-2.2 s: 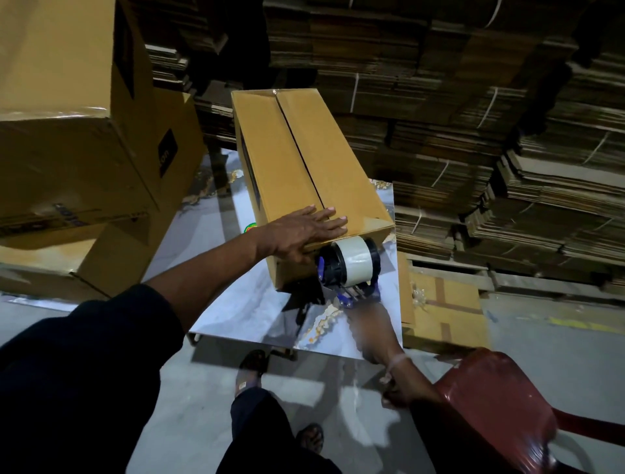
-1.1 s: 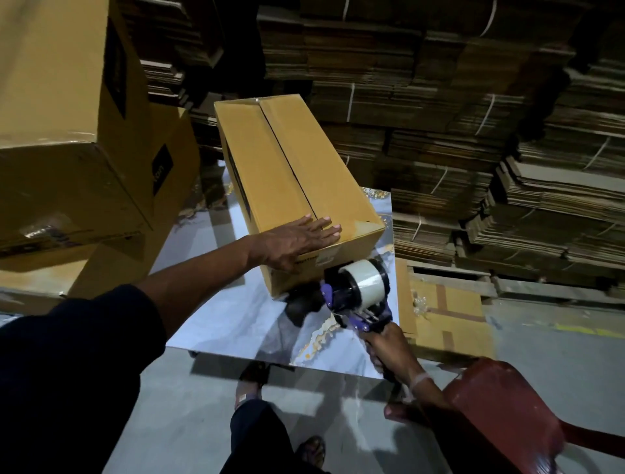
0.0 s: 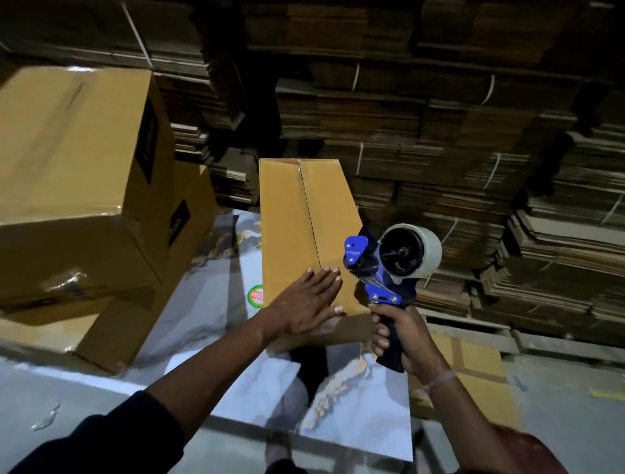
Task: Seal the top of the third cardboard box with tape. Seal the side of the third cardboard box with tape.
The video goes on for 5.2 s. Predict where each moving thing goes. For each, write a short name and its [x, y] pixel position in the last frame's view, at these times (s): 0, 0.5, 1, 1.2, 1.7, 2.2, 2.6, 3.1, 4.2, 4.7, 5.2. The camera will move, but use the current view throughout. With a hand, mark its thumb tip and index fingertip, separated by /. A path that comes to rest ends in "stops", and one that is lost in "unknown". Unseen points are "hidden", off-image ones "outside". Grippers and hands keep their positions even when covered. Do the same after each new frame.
long brown cardboard box: [314, 239] [314, 239] [314, 236] [315, 237] [304, 258] [315, 290] [332, 289] stops
blue tape dispenser gun: [389, 272] [370, 209] [362, 179] [359, 185] [365, 226] [394, 265] [433, 197] [418, 193] [416, 198] [415, 198] [409, 200]
left hand: [339, 307]/[339, 275] [323, 235]/[317, 212] [295, 204]/[273, 188] [285, 200]/[258, 191] [290, 202]/[286, 202] [328, 228]/[322, 218] [353, 232]/[347, 228] [383, 224]/[368, 193] [380, 216]/[377, 210] [383, 218]/[367, 209] [379, 219]/[376, 215]
right hand: [368, 307]/[376, 323] [355, 238]/[358, 248] [352, 206]/[348, 211] [348, 211]/[346, 217] [349, 257]/[353, 268] [379, 307]/[386, 323] [429, 231]/[430, 240] [420, 218]/[421, 220] [412, 225]/[416, 227] [412, 226]/[414, 229] [406, 228]/[410, 228]

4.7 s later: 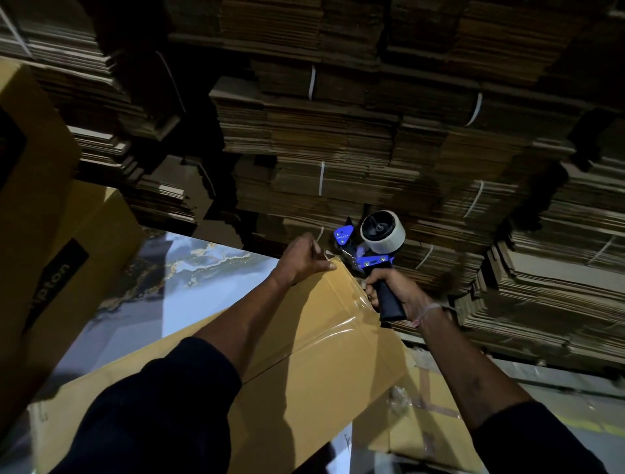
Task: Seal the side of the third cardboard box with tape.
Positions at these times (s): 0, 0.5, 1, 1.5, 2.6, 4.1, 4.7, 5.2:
long brown cardboard box: [246, 381] [241, 387] [220, 396] [202, 396] [202, 390] [178, 407] [177, 408] [170, 410]
blue tape dispenser gun: [372, 249] [364, 251] [349, 259] [352, 265] [389, 318] [351, 297] [363, 312] [392, 344]
left hand: [333, 269]/[317, 253] [328, 269]/[325, 264] [306, 271]/[305, 267] [304, 269]/[303, 265] [306, 269]/[305, 265] [297, 282]/[300, 276] [298, 284]/[302, 285] [305, 288]/[308, 286]
right hand: [365, 285]/[367, 290] [358, 286]/[361, 290] [342, 296]/[345, 302] [347, 308]/[348, 310] [392, 368]/[394, 373] [348, 344]/[349, 347] [365, 358]/[369, 363] [394, 397]/[399, 403]

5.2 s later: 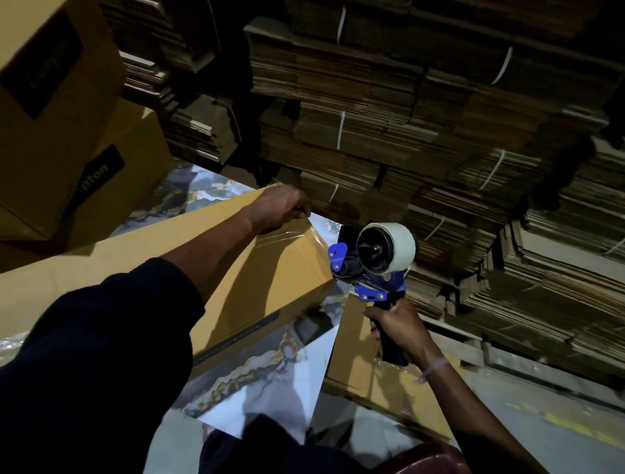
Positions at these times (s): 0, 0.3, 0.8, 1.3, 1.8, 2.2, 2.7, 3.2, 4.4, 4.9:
long brown cardboard box: [176, 288] [167, 289] [171, 296] [164, 301] [153, 303] [154, 304] [152, 301] [154, 303] [157, 292] [159, 289]
blue tape dispenser gun: [374, 268] [377, 270] [387, 296] [366, 309] [354, 309] [349, 310] [355, 306] [351, 313] [360, 334] [390, 306]
left hand: [305, 214]/[308, 213] [328, 248]/[329, 248] [330, 249]/[332, 252] [328, 247]/[329, 253] [326, 255]/[331, 259] [328, 259]/[327, 261] [326, 256]/[329, 260] [328, 257]/[331, 262] [331, 266]/[336, 260] [326, 278]/[337, 244]
right hand: [368, 313]/[371, 316] [363, 312]/[370, 323] [377, 342]/[383, 347] [345, 348]/[347, 354] [335, 341]/[339, 345] [340, 343]/[344, 338] [352, 341]/[354, 327] [334, 350]/[338, 350] [345, 378]/[344, 374] [352, 337]/[353, 342]

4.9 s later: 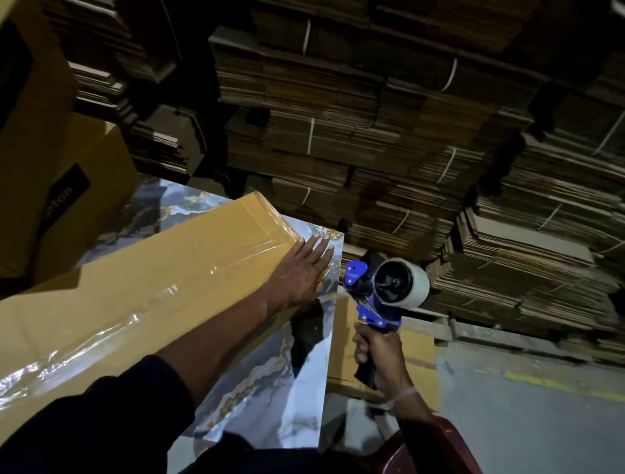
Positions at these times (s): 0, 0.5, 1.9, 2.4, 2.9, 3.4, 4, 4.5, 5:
long brown cardboard box: [156, 313] [159, 305] [165, 310] [155, 316] [153, 341] [143, 338] [120, 349] [200, 309] [243, 290]
blue tape dispenser gun: [385, 296] [373, 230] [344, 213] [326, 214] [260, 247] [189, 285] [177, 327] [246, 281] [229, 214]
left hand: [325, 278]/[329, 245] [326, 268]/[312, 230] [240, 199]/[240, 199] [216, 236]/[207, 212] [128, 282]/[102, 243] [96, 291]/[87, 252] outside/[1, 303] [92, 291]/[94, 276] [141, 273]/[140, 245]
right hand: [355, 331]/[357, 335] [334, 255]/[338, 259] [309, 240]/[306, 248] [293, 247]/[292, 255] [229, 290]/[227, 301] [156, 332]/[152, 342] [140, 377]/[139, 380] [222, 322]/[219, 336] [221, 266]/[221, 267]

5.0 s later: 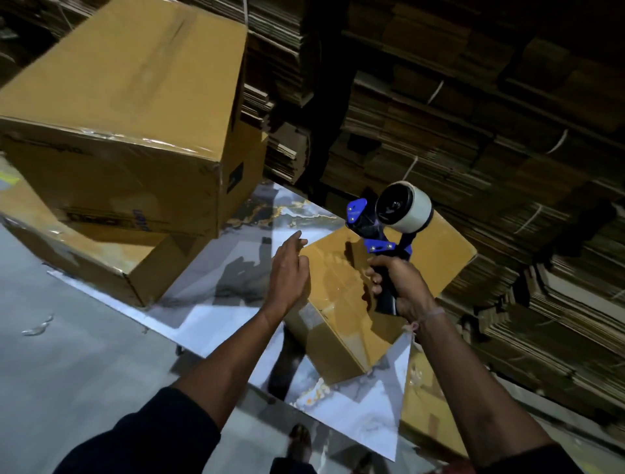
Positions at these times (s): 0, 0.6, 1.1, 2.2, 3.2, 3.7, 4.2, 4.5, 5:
blue tape dispenser gun: [389, 225] [312, 218] [299, 229] [300, 259] [298, 261] [313, 283] [331, 300] [328, 302] [323, 303]
left hand: [301, 256]/[300, 235] [259, 255]/[259, 241] [269, 250]/[271, 257] [273, 273]/[273, 265] [277, 272]/[276, 252] [279, 264]/[284, 253] [270, 264]/[286, 258] [283, 269]/[292, 267] [286, 272]/[294, 268]
right hand: [370, 265]/[372, 265] [311, 266]/[309, 269] [302, 276]/[301, 289] [305, 307]/[317, 323] [309, 311]/[319, 327] [330, 333]/[341, 343] [343, 352]/[361, 360] [341, 355]/[357, 365] [338, 358]/[352, 366]

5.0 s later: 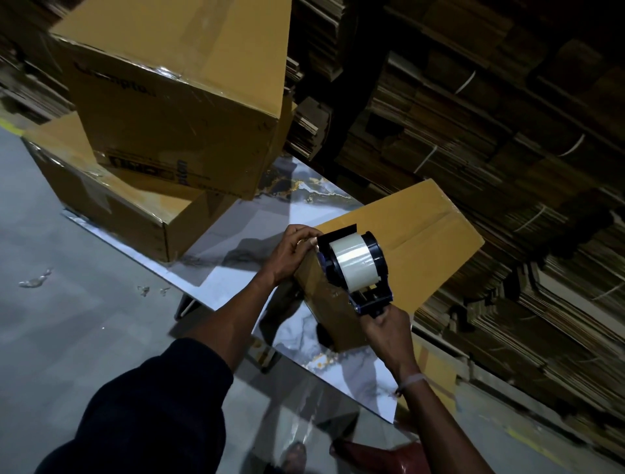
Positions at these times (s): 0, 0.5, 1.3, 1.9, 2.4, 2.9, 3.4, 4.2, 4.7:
long brown cardboard box: [387, 259] [393, 262] [396, 245] [402, 245] [405, 246] [409, 246] [412, 250] [427, 260] [433, 264]
blue tape dispenser gun: [354, 270] [369, 299] [360, 271] [359, 271] [374, 288] [374, 288] [385, 317] [389, 340] [393, 346]
left hand: [314, 240]/[322, 237] [318, 240]/[326, 243] [324, 222]/[325, 215] [331, 223]/[328, 222] [332, 222]/[331, 221] [338, 238]/[335, 237] [341, 237]/[339, 237] [363, 268]/[353, 269] [365, 269]/[357, 271]
right hand: [365, 321]/[379, 329] [386, 344]/[408, 354] [374, 317]/[385, 321] [373, 318]/[392, 324] [384, 335]/[406, 347] [385, 339]/[407, 346] [397, 366]/[416, 378] [409, 389]/[430, 406] [408, 388]/[432, 399]

